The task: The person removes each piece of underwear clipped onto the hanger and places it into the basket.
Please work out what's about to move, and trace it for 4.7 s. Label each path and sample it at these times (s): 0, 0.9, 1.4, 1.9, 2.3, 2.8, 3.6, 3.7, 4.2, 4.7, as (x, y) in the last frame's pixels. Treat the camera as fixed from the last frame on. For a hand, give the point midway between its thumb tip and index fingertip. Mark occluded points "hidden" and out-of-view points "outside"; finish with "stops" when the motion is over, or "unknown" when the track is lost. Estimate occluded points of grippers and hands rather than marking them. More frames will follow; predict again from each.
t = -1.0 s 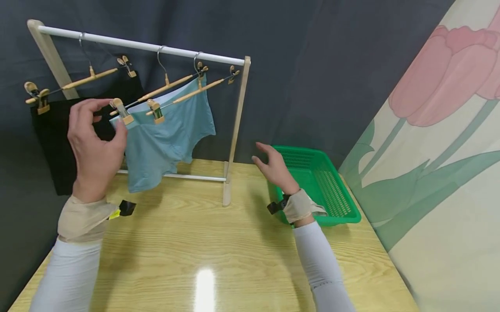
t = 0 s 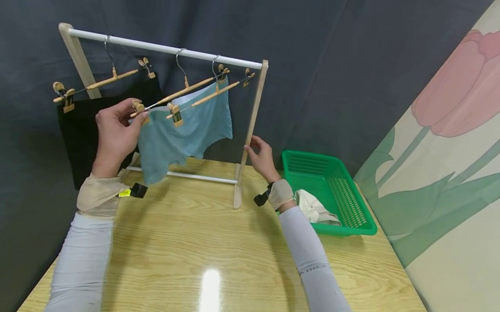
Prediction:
light blue underwear: (184, 132) (174, 129) (169, 143) (180, 166) (185, 172) (194, 178) (227, 186) (229, 187) (229, 192) (232, 191)
wooden clip hanger: (187, 89) (176, 81) (170, 95) (183, 132) (194, 144) (207, 153) (242, 161) (246, 162) (248, 165) (250, 166)
left hand: (152, 109) (133, 98) (123, 112) (138, 144) (148, 152) (159, 157) (197, 154) (200, 156) (205, 160) (207, 158)
right hand: (251, 141) (250, 141) (251, 141) (250, 141) (251, 141) (269, 140) (254, 159) (254, 161) (255, 168) (256, 167)

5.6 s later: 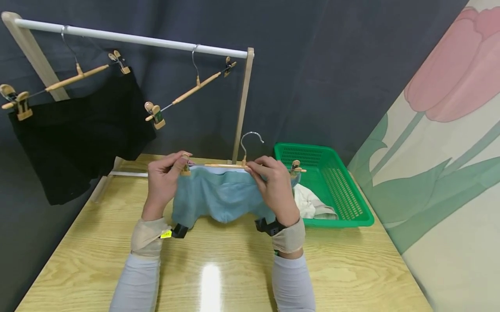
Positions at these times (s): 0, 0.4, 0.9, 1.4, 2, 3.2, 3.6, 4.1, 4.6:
light blue underwear: (227, 194) (225, 196) (238, 216) (240, 217) (243, 219) (260, 217) stops
wooden clip hanger: (243, 166) (242, 166) (243, 167) (244, 166) (241, 167) (234, 171) stops
left hand: (194, 155) (193, 155) (193, 156) (198, 153) (232, 170) (226, 172) stops
right hand: (251, 168) (251, 167) (250, 168) (251, 168) (248, 168) (285, 162) (285, 166) stops

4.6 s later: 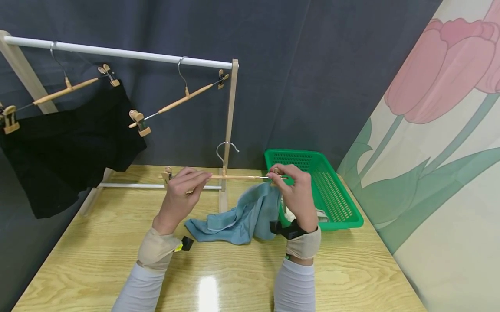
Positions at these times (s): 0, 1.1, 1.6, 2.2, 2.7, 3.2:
light blue underwear: (246, 218) (232, 228) stops
wooden clip hanger: (223, 177) (222, 176) (219, 173) (194, 168) (167, 175) (152, 171)
left hand: (217, 178) (216, 177) (208, 175) (184, 173) (156, 180) (141, 177)
right hand: (274, 174) (272, 171) (266, 162) (250, 147) (231, 139) (231, 139)

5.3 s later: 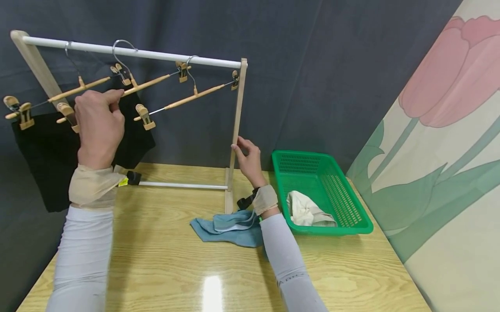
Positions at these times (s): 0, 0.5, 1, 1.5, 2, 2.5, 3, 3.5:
light blue underwear: (234, 231) (234, 231) (234, 231) (234, 231) (234, 231) (234, 231) (234, 231) (255, 228)
left hand: (123, 91) (125, 91) (127, 96) (119, 91) (146, 136) (227, 194) (243, 216) (258, 227)
right hand: (239, 140) (238, 140) (238, 141) (239, 140) (239, 141) (238, 141) (240, 143) (272, 165)

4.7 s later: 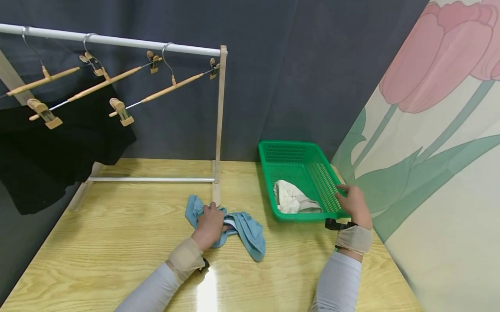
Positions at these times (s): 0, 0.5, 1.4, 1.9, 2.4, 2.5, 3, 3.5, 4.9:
light blue underwear: (236, 225) (231, 225) (232, 227) (234, 225) (232, 226) (230, 224) (222, 224) (226, 209) (243, 176)
left hand: (231, 225) (224, 213) (228, 218) (235, 227) (229, 229) (226, 226) (222, 219) (228, 201) (249, 170)
right hand: (342, 189) (351, 194) (353, 196) (353, 196) (352, 197) (352, 197) (352, 196) (351, 196) (346, 196)

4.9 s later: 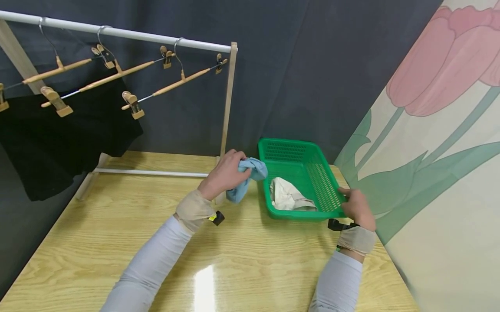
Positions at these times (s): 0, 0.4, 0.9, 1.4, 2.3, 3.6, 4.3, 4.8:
light blue underwear: (248, 173) (255, 171) (258, 173) (269, 178) (288, 203) (285, 203) stops
green plastic basket: (300, 178) (299, 179) (299, 179) (298, 181) (287, 184) (289, 182) stops
left hand: (254, 167) (260, 164) (264, 167) (277, 171) (294, 197) (280, 210) (280, 206) (278, 204)
right hand: (348, 197) (347, 199) (347, 200) (346, 201) (339, 200) (338, 199) (336, 200) (332, 195)

